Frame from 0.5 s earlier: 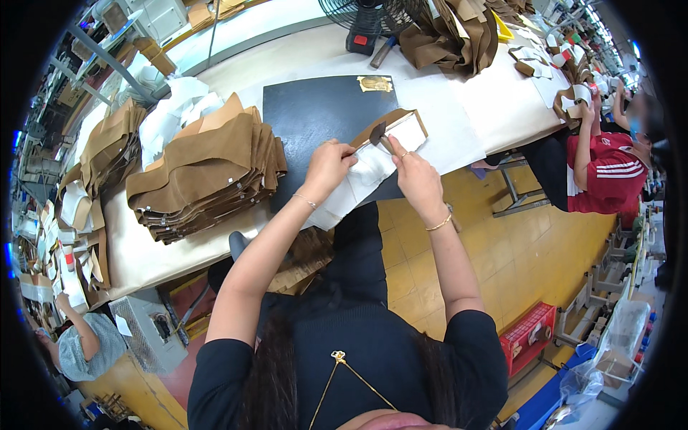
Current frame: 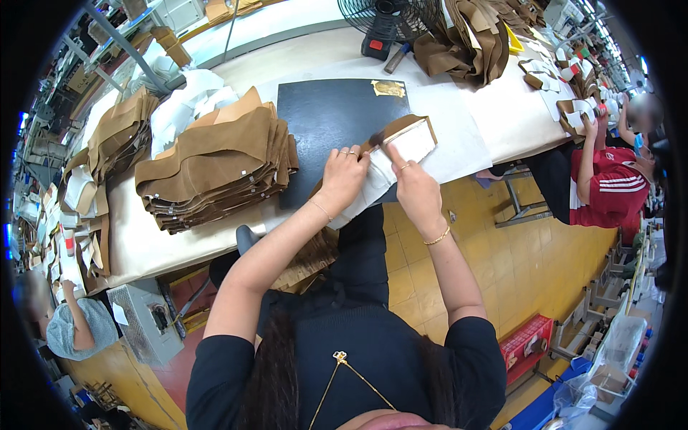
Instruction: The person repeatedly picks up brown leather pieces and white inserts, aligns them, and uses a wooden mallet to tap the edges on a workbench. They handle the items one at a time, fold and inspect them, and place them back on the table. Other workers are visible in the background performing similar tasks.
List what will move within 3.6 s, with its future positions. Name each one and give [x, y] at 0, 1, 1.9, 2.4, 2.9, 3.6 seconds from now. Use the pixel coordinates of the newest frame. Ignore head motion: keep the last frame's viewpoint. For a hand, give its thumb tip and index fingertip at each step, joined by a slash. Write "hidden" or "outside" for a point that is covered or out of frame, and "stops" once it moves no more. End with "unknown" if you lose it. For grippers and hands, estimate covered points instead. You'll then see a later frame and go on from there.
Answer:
wooden-handled mallet: [387, 150] [379, 154] [370, 185] [377, 155] [369, 167] [363, 164]
left hand: [364, 163]/[363, 157] [356, 174]/[356, 170] [344, 190]/[344, 188] [348, 174]/[348, 170] [345, 180]/[347, 171] [335, 190]/[335, 185]
right hand: [394, 167]/[388, 144] [387, 175]/[378, 150] [380, 195]/[371, 172] [384, 176]/[379, 150] [381, 180]/[373, 157] [371, 187]/[362, 163]

